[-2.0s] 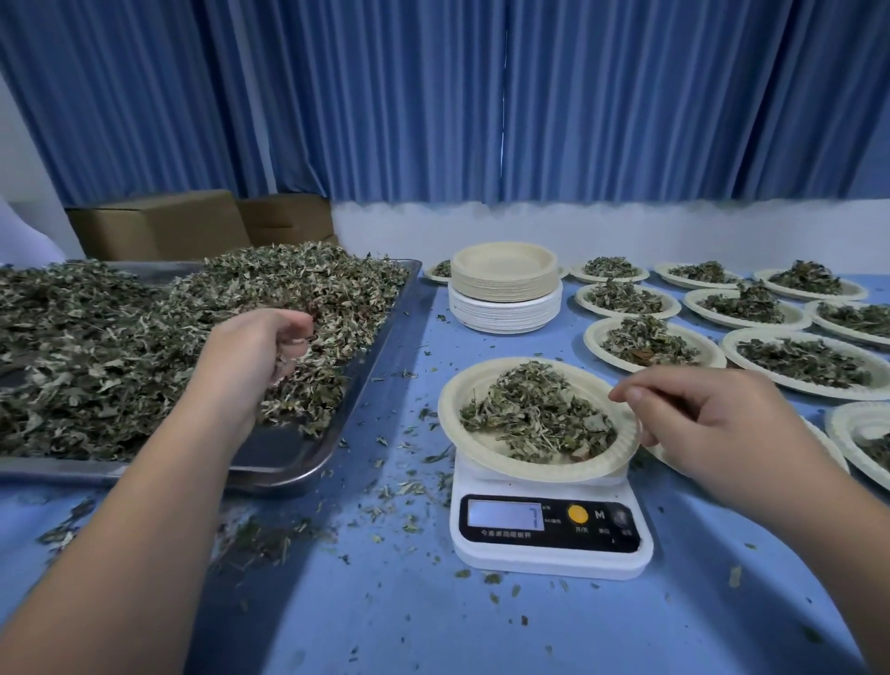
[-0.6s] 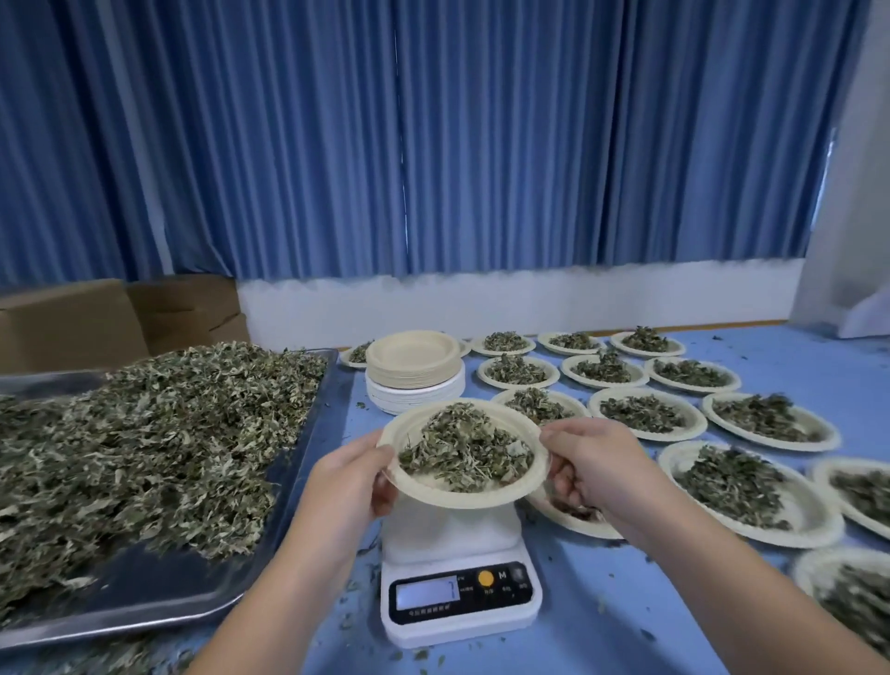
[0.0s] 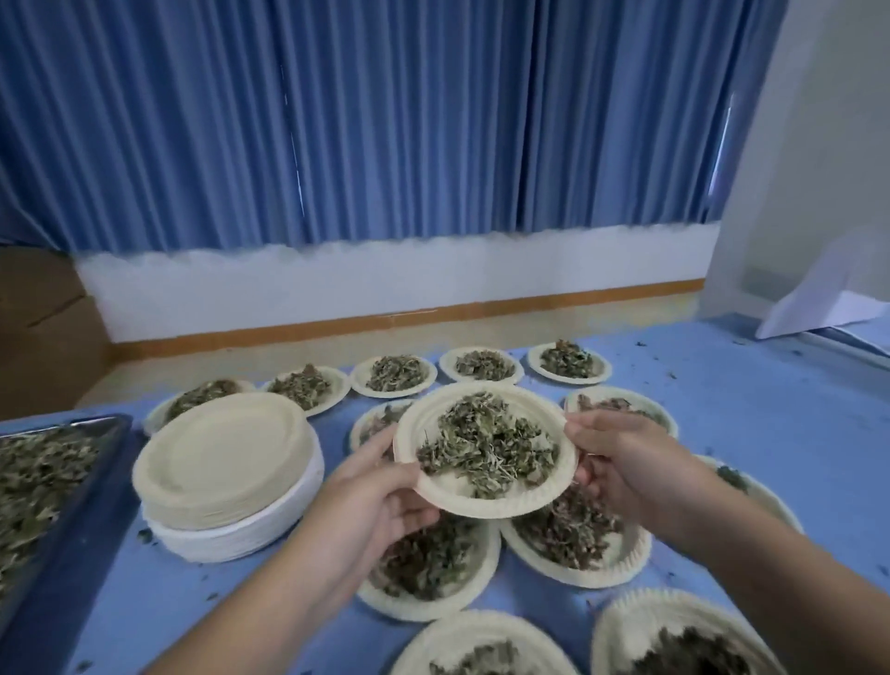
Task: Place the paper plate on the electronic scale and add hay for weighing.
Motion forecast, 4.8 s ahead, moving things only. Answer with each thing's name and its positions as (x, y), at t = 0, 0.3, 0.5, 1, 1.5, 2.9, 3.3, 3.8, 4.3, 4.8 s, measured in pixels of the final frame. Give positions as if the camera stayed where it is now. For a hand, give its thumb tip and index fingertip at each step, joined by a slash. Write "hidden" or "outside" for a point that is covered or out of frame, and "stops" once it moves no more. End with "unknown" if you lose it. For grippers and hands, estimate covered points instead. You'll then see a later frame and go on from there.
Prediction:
beige paper plate with hay: (485, 450) (583, 366) (629, 340) (669, 371) (654, 356) hidden (626, 377) stops
left hand: (423, 470)/(422, 421) (521, 371)/(524, 359) (568, 344)/(565, 343) (602, 330)/(604, 336) (585, 328)/(592, 327) outside/(34, 503) outside outside outside outside
right hand: (559, 434)/(547, 433) (649, 376)/(654, 382) (690, 362)/(699, 359) (702, 385)/(697, 395) (687, 374)/(689, 381) (275, 394)/(260, 397) (272, 569)/(262, 563) (194, 514)/(201, 497) (206, 488)/(211, 502) (199, 480)/(201, 487)

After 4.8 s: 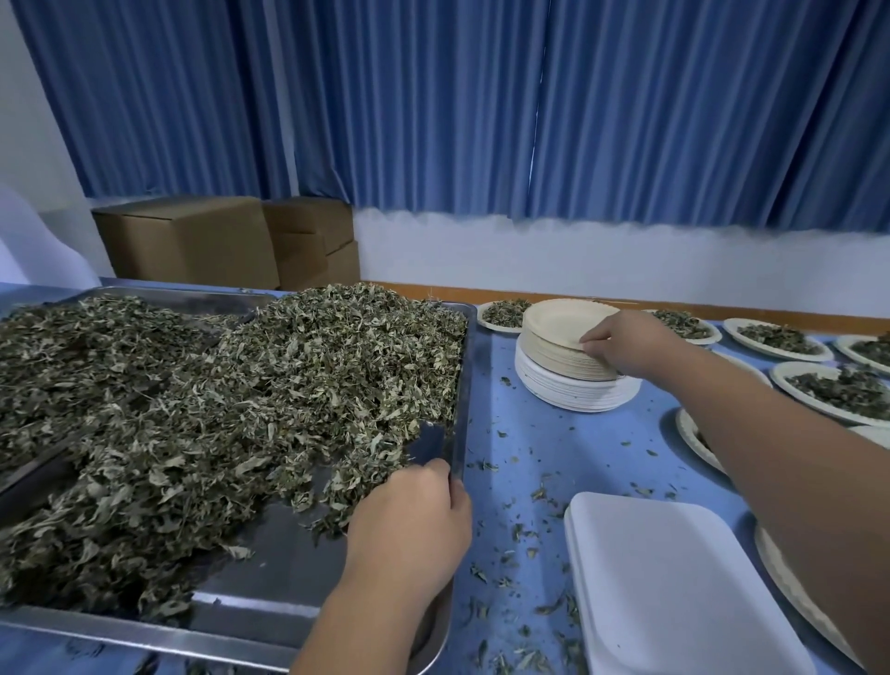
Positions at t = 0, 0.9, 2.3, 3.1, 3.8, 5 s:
beige paper plate: (574, 323) (676, 432) (682, 558) stops
handful of dried green hay: hidden hidden (384, 569) (378, 525) (374, 489) (682, 476)
left hand: (453, 469)/(445, 479) (434, 468)/(455, 481) (466, 484)/(434, 488) (476, 550)/(419, 572) (417, 481)/(386, 465) (735, 478)/(705, 475)
right hand: (588, 341)/(579, 349) (739, 511)/(709, 494) (804, 613)/(796, 630) (810, 602)/(798, 620) (823, 581)/(811, 605) (837, 562)/(821, 580)

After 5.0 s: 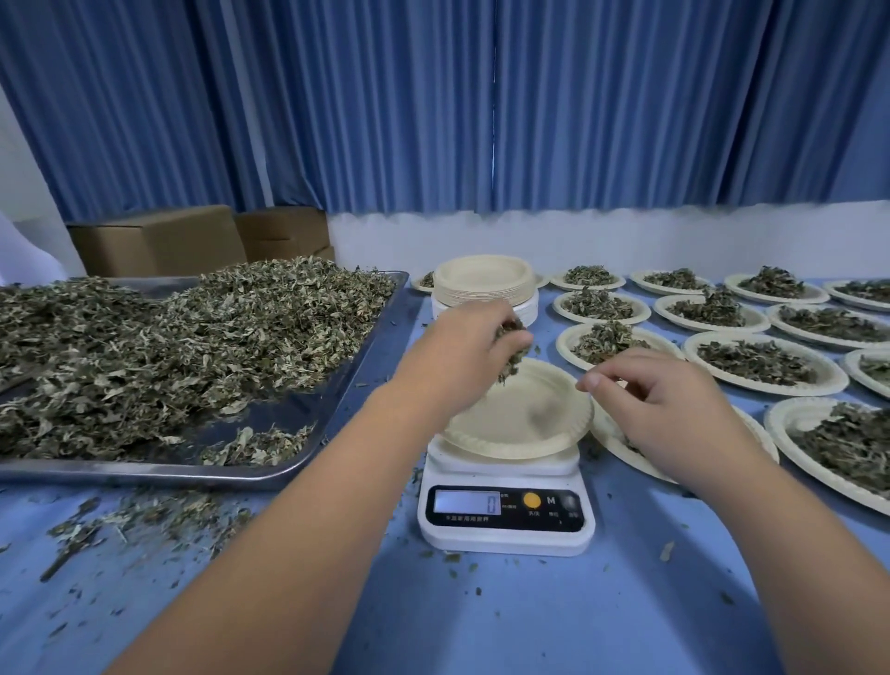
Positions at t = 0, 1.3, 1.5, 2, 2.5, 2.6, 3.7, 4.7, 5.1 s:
handful of dried green hay: (509, 348) (502, 398) (502, 398) (502, 398) (502, 398) (502, 398) (502, 398) hidden hidden
pinch of dried green hay: hidden hidden hidden hidden (291, 372) (355, 373) (487, 371) hidden hidden
left hand: (525, 331)/(512, 336) (365, 419)/(317, 415) (362, 424)/(315, 434) (345, 403)/(297, 450) (316, 347)/(298, 403) (367, 325)/(363, 382) (468, 313)/(471, 326) (353, 383)/(355, 343) (324, 411)/(346, 401)
right hand: (587, 376)/(577, 390) (570, 391)/(559, 406) (569, 393)/(556, 410) (570, 389)/(560, 407) stops

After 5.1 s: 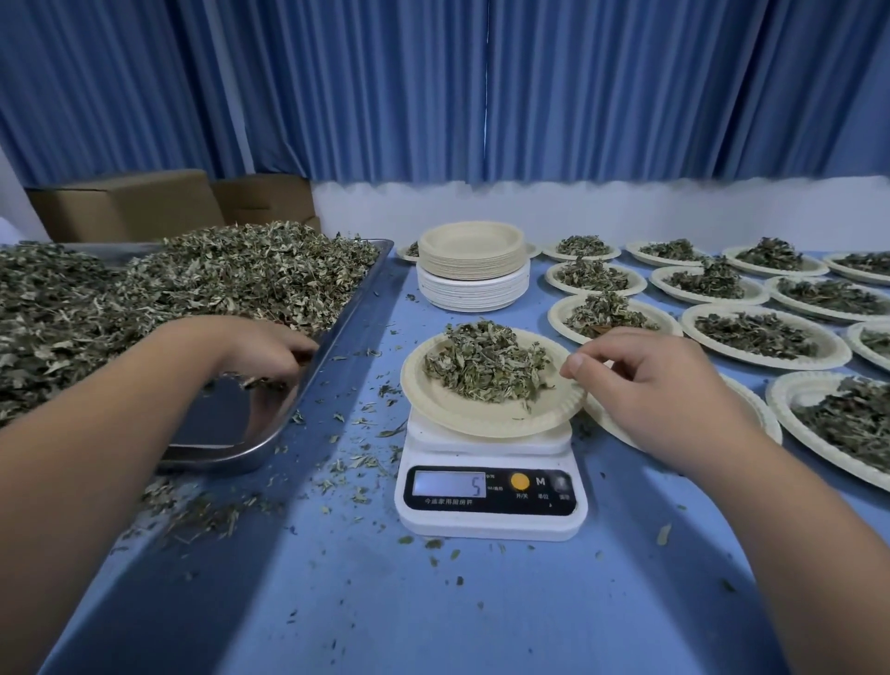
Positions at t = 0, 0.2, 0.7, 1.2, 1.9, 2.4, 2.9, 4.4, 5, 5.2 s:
pinch of dried green hay: hidden (280, 381) (261, 395) (263, 339) (494, 354) hidden hidden hidden hidden hidden
small clump of dried green hay: hidden hidden hidden hidden (246, 416) (246, 416) (242, 430) (312, 321) (482, 349) hidden
left hand: (298, 386)/(323, 376) (269, 394)/(310, 381) (276, 409)/(284, 404) (288, 344)/(294, 340) (518, 360)/(533, 320) (330, 306)/(324, 316) (288, 383)/(290, 387) (348, 268)/(320, 329) (369, 298)/(381, 304) (283, 349)/(280, 342)

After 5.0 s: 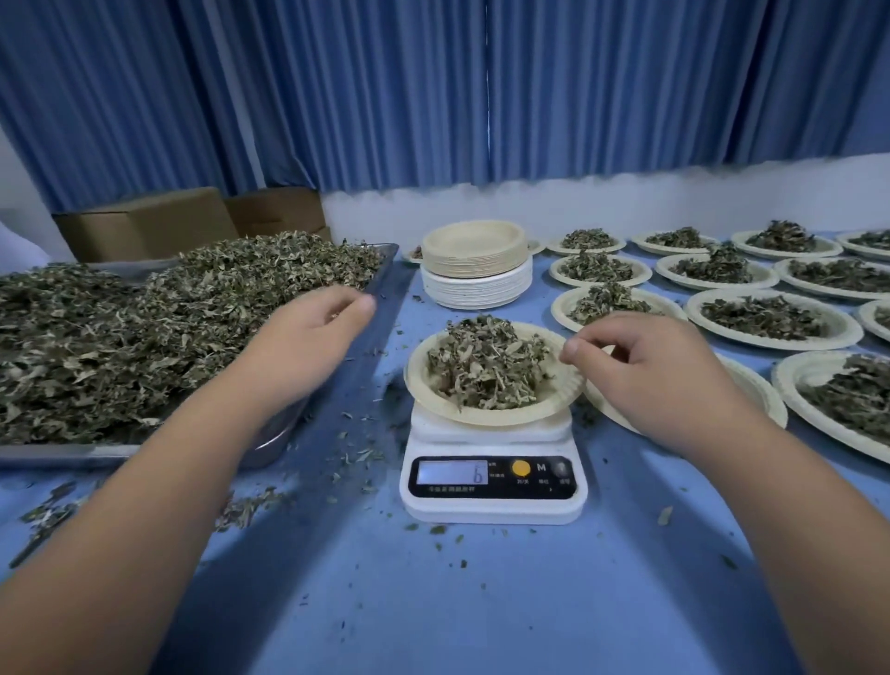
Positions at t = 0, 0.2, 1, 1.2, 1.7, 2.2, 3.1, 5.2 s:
beige paper plate: (494, 372) (494, 372) (494, 372) (494, 372) (493, 373) (475, 351) outside outside
small tuft of dried green hay: hidden hidden (282, 393) (279, 390) (262, 407) stops
left hand: (369, 297)/(382, 303) (292, 351)/(289, 345) (292, 406)/(295, 365) (292, 396)/(297, 370) (402, 362)/(398, 340) (401, 360)/(419, 347) outside (772, 188)/(780, 190)
right hand: (568, 341)/(561, 364) (565, 340)/(558, 362) (559, 351)/(549, 369) (570, 342)/(561, 363) (572, 349)/(581, 365) (572, 338)/(556, 360) outside outside

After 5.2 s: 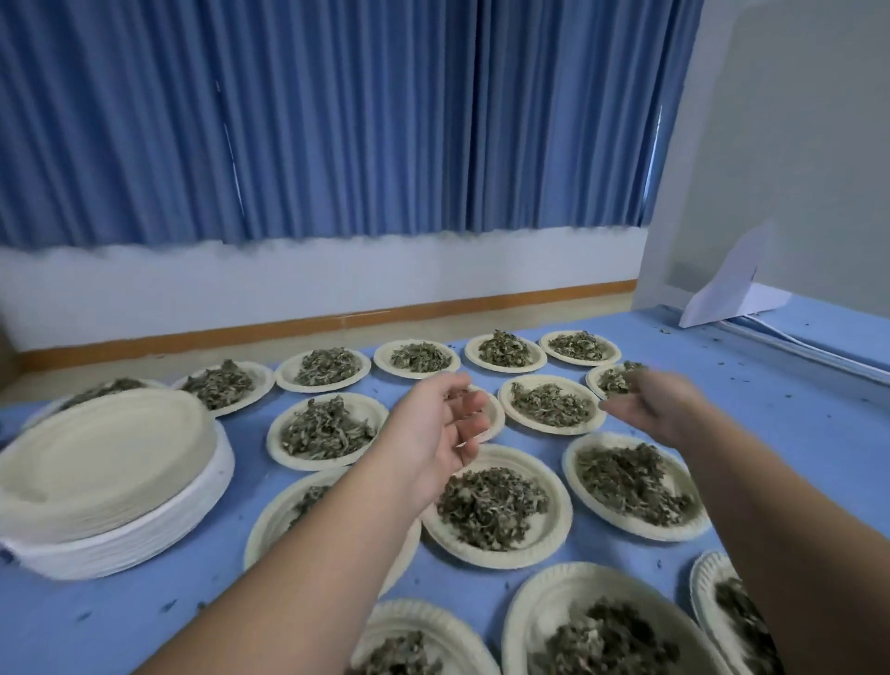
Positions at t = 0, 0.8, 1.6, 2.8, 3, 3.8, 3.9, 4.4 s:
beige paper plate: (622, 381) (519, 417) stops
beige paper plate: (100, 451) (100, 451) (85, 451) outside outside outside outside outside
left hand: (472, 383)/(479, 386) outside outside outside outside outside outside outside
right hand: (622, 384)/(620, 384) (182, 559)/(165, 625) (55, 511)/(57, 504) outside outside outside outside outside

